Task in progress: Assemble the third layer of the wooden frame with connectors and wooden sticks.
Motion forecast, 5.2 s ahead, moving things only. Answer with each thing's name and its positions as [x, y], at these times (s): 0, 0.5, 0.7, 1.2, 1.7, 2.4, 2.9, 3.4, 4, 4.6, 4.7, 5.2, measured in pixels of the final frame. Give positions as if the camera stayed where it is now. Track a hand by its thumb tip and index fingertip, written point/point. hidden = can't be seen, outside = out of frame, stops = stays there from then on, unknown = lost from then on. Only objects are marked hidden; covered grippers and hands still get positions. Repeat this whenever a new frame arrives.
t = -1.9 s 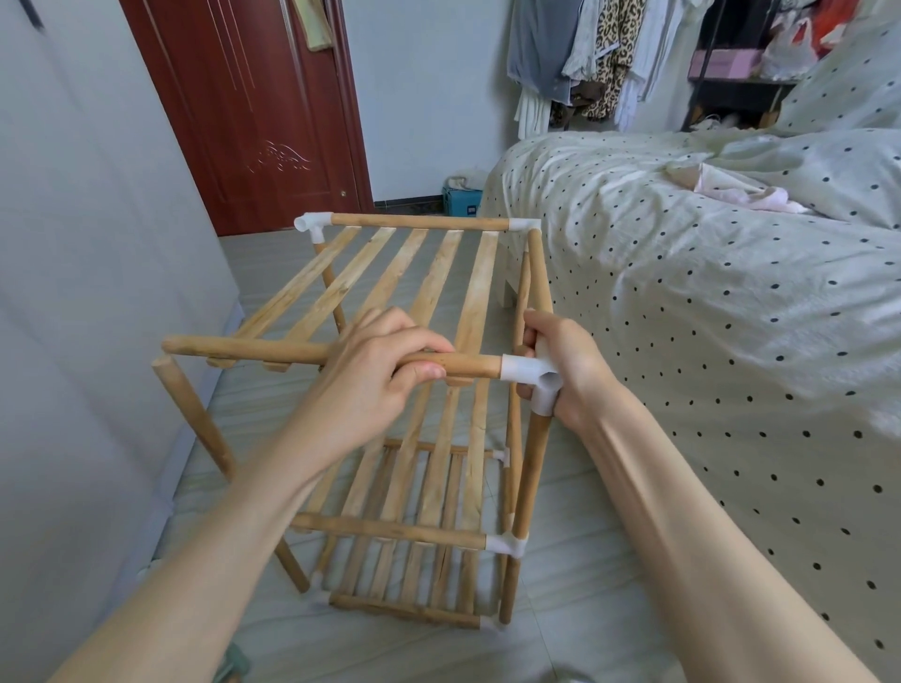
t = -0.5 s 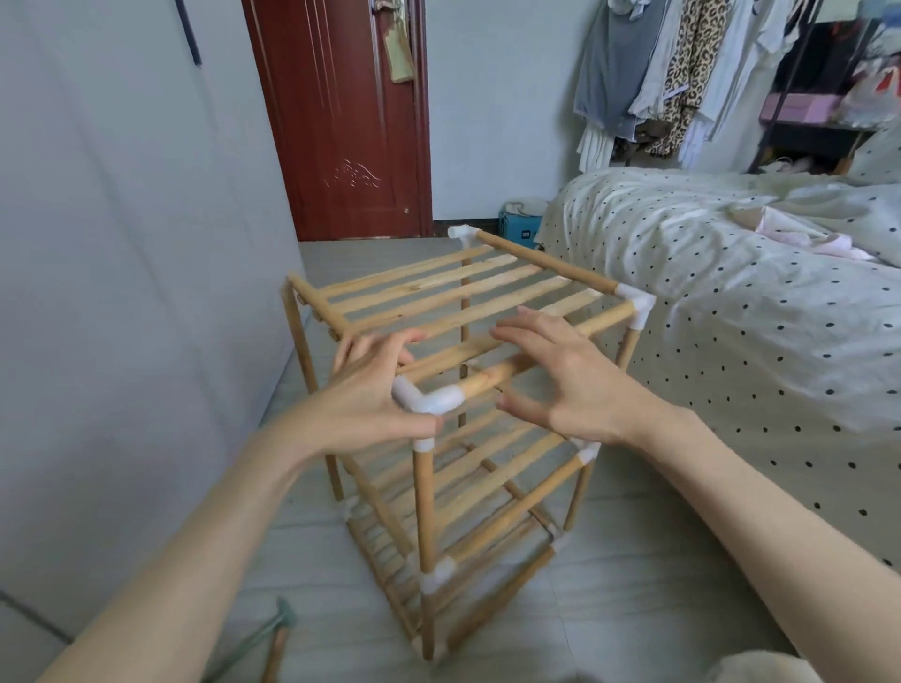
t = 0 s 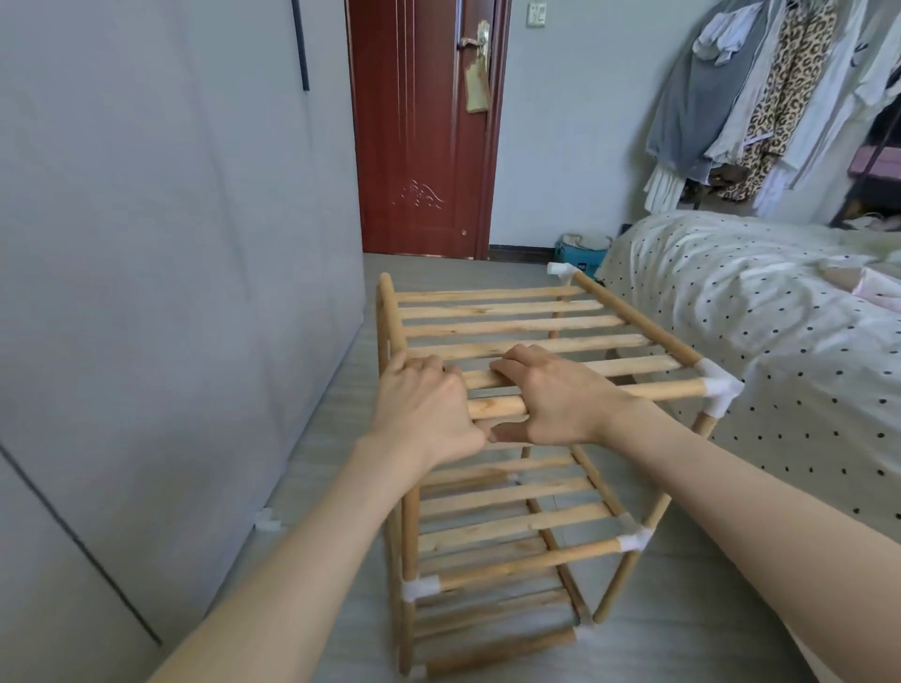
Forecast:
wooden slatted rack: [514, 451] [515, 453] [515, 451] [514, 450] [513, 446] [530, 442] [534, 431] [538, 420] [497, 467] stops
wooden stick: [308, 658] [308, 658] [308, 658] [308, 658] [308, 658] [308, 658] [308, 658] [308, 658] [308, 658] outside outside [286, 604]
left hand: [494, 412]/[455, 367] [464, 397]/[441, 378] [464, 398]/[441, 375] [526, 433]/[523, 371] [504, 384]/[502, 352] [479, 379]/[499, 339] [480, 406]/[497, 363] [523, 394]/[533, 350] [348, 538]/[355, 510] outside outside [326, 589]/[334, 590]
right hand: [482, 428]/[488, 362] [485, 404]/[506, 372] [485, 400]/[507, 374] [550, 412]/[533, 354] [520, 401]/[523, 392] [700, 392]/[669, 346] [613, 405]/[610, 344] [621, 390]/[641, 322] [410, 552]/[417, 533] [381, 672]/[376, 640] [384, 670]/[381, 641] [416, 546]/[419, 526]

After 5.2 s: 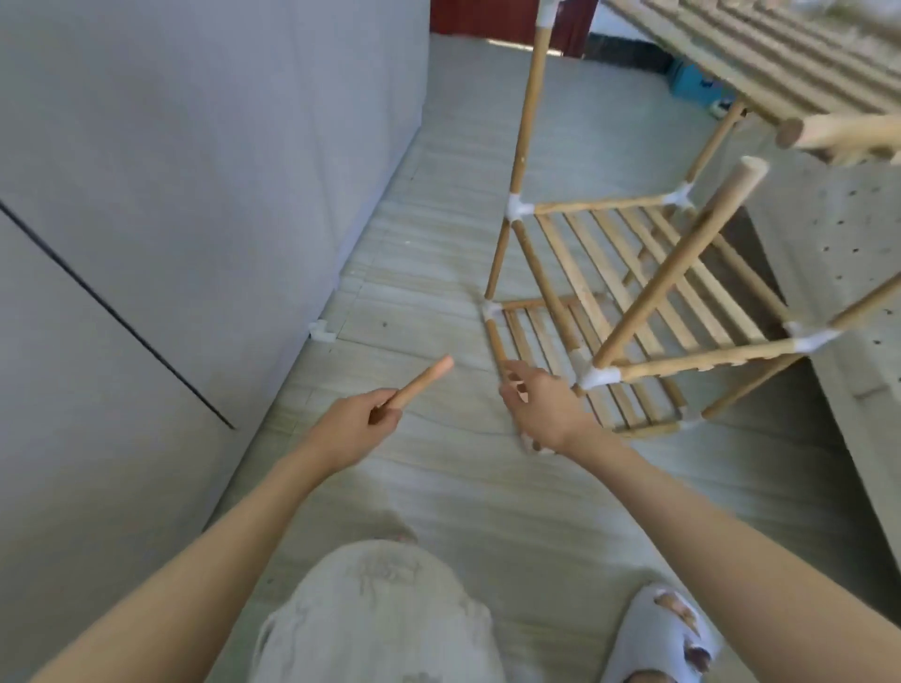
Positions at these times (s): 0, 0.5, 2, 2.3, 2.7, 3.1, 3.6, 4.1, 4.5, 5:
wooden slatted rack: [662, 268] [702, 263] [663, 276] [660, 280] [647, 283] [638, 285] [629, 287] [630, 288] [626, 299] [626, 299]
wooden stick: [363, 420] [421, 334] [811, 184] outside outside outside [850, 207] [831, 216] [850, 207] [850, 207]
left hand: [396, 407]/[406, 410] [460, 319]/[474, 295] [511, 16]/[502, 38] [562, 53]/[565, 103] [639, 90]/[626, 210] [589, 118]/[633, 159] [579, 104]/[616, 144] [607, 93]/[616, 142] [448, 299]/[455, 311] [326, 384]/[322, 365]
right hand: [501, 381]/[501, 361] [622, 273]/[633, 292] [768, 150]/[767, 197] outside/[798, 163] outside outside [853, 154]/[820, 163] outside/[825, 171] [522, 352]/[534, 399] [383, 386]/[392, 367]

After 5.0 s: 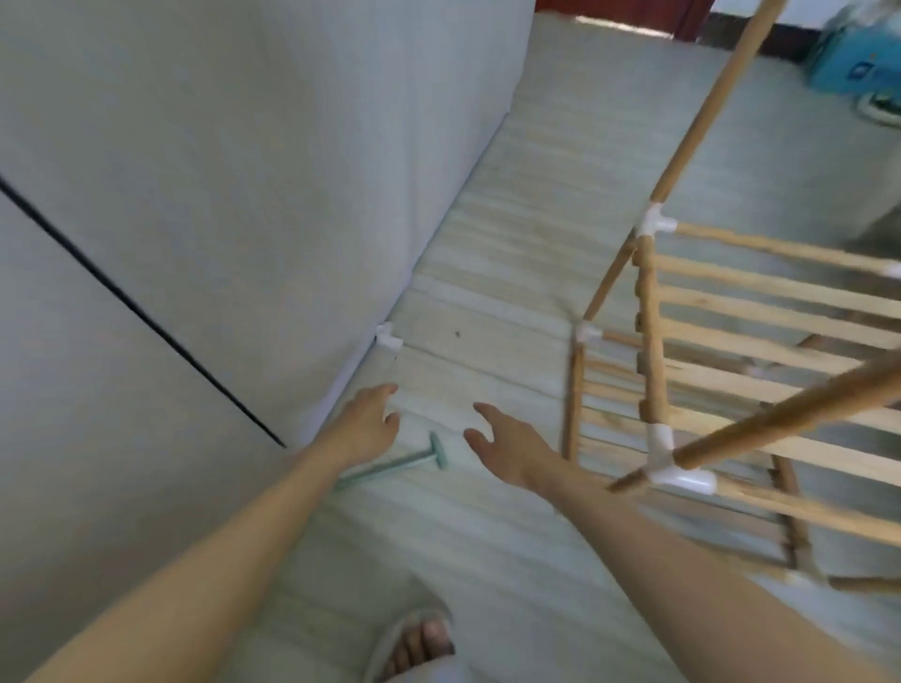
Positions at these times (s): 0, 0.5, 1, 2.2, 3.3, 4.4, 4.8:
wooden slatted rack: [746, 359] [746, 359] [746, 359] [746, 359] [728, 316] [689, 310] [684, 301]
white plastic corner connector: [387, 337] [388, 346] [389, 354] [604, 254] hidden hidden hidden
left hand: [395, 409]/[391, 382] [384, 358]/[394, 320] [379, 367]/[377, 360] [579, 234]/[613, 192] unknown
right hand: [464, 424]/[474, 397] [473, 451]/[471, 417] [471, 458]/[471, 427] [672, 279]/[596, 308] unknown

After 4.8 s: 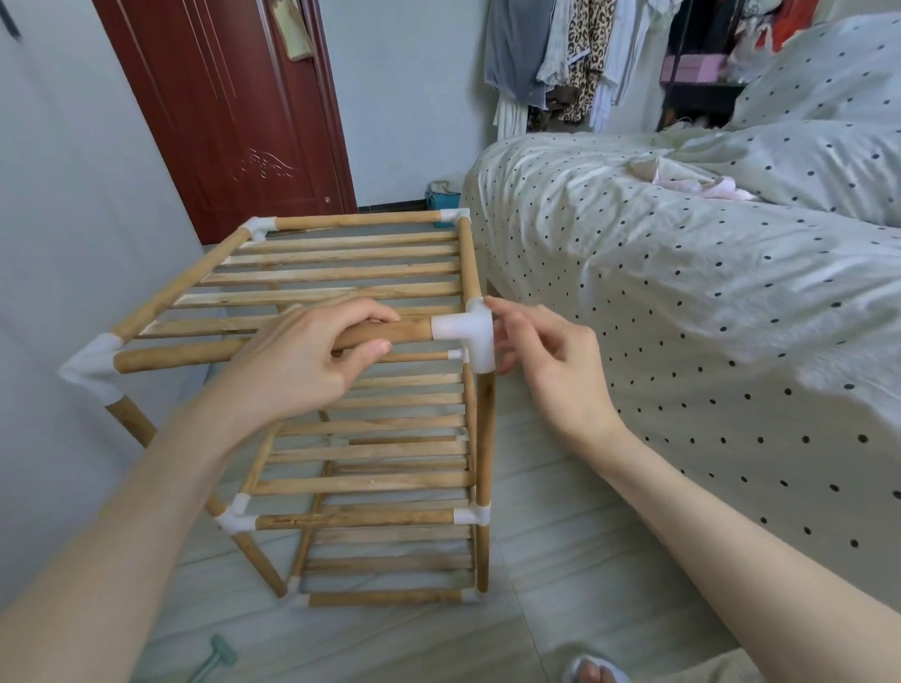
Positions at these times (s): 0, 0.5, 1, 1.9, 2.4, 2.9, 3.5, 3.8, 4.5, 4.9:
wooden stick: [282, 345] [277, 342] [267, 348] [201, 351] [197, 350] [214, 352] [207, 357] [201, 356] [233, 352] [237, 351]
white plastic corner connector: [472, 331] [468, 325] [447, 344] [341, 377] [341, 376] [352, 386] [345, 390] [346, 387] [386, 399] [388, 398]
left hand: [392, 343]/[407, 324] [456, 327]/[441, 314] [435, 345]/[422, 335] [352, 367]/[339, 380] [344, 363]/[337, 382] [354, 380]/[341, 397] [347, 380]/[330, 399] [350, 378]/[332, 399] [399, 316]/[425, 319] [386, 314]/[425, 323]
right hand: [510, 315]/[479, 308] [477, 379]/[459, 388] [448, 391]/[443, 404] [390, 322]/[380, 355] [402, 316]/[396, 335] [412, 305]/[400, 326] [399, 315]/[394, 335] [395, 321]/[390, 341] [457, 313]/[415, 346] [400, 410]/[395, 345]

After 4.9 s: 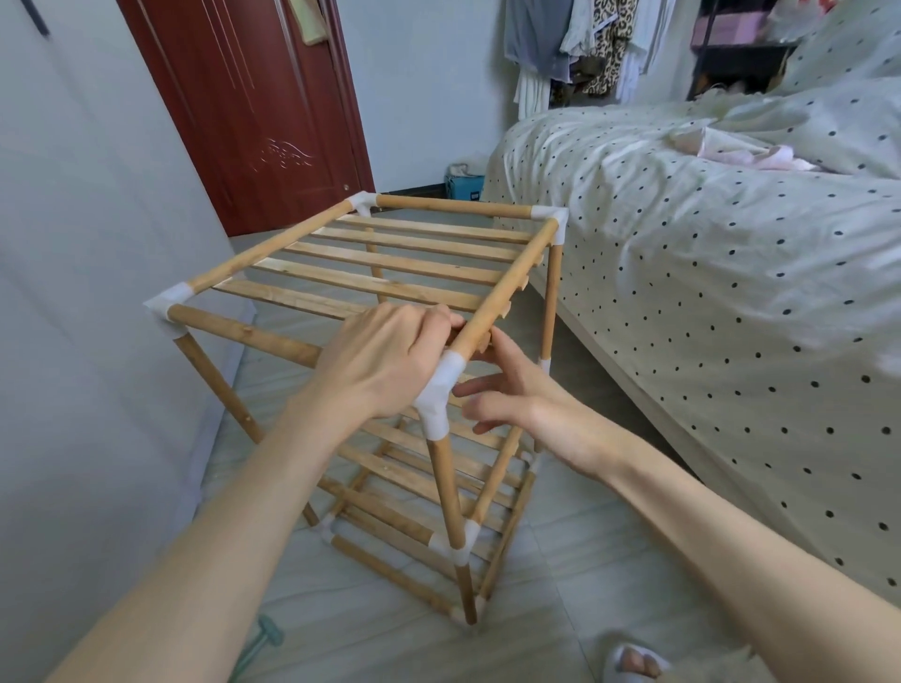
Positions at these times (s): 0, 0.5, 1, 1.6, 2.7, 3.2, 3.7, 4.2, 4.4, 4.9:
wooden slatted rack: [401, 401] [399, 403] [403, 397] [403, 397] [402, 386] [397, 383] [401, 384] [380, 382] stops
wooden stick: [289, 348] [288, 352] [288, 342] [296, 339] [308, 329] [312, 341] [327, 331] [339, 330] [372, 331] [374, 328]
white plastic corner connector: [438, 391] [431, 387] [439, 378] [446, 373] [477, 350] [488, 352] [503, 333] hidden hidden hidden
left hand: [436, 305]/[470, 314] [435, 307]/[467, 312] [446, 285]/[470, 318] [455, 299]/[473, 334] [465, 277]/[485, 299] [445, 284]/[449, 306] [449, 262]/[466, 276] [305, 279]/[323, 312] [309, 281]/[328, 295] [307, 288]/[300, 321]
right hand: [453, 404]/[442, 337] [405, 429]/[454, 338] [410, 413]/[456, 339] [410, 407]/[456, 340] [459, 383]/[480, 327] [467, 380]/[497, 340] [461, 335]/[514, 243] [396, 287]/[455, 303] [435, 272]/[472, 294] [426, 271]/[470, 282]

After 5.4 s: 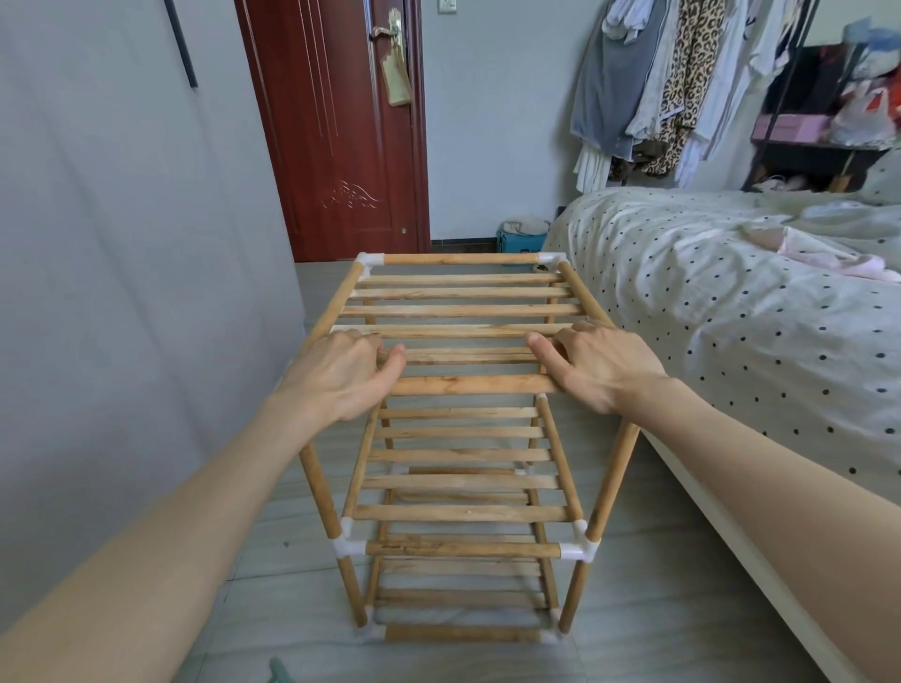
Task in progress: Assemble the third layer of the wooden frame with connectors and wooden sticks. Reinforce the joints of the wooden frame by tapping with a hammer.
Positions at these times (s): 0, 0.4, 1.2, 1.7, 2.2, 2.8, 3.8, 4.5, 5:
wooden slatted rack: [458, 444] [446, 447] [433, 463] [433, 464] [432, 466] [431, 465] [446, 423] [451, 442] [451, 442]
wooden stick: [462, 384] [525, 386] [564, 314] [566, 321] [554, 312] [558, 312] [556, 289] hidden hidden
white plastic corner connector: hidden [635, 327] [512, 268] [507, 266] [497, 263] [504, 262] [505, 252] hidden hidden
small teal hammer: [279, 673] [279, 673] [279, 673] [279, 673] [279, 673] [279, 673] [279, 673] [279, 673] outside
left hand: [402, 338]/[383, 369] [442, 351]/[439, 372] [393, 386]/[417, 364] [275, 368]/[308, 389] [294, 345]/[336, 376] [254, 363]/[256, 363] [294, 356]/[300, 334] outside outside
right hand: [529, 332]/[561, 366] [547, 341]/[558, 339] [557, 404]/[545, 368] [587, 332]/[559, 378] [569, 320]/[526, 359] [588, 336]/[577, 349] [479, 421]/[485, 359] outside/[341, 666] outside

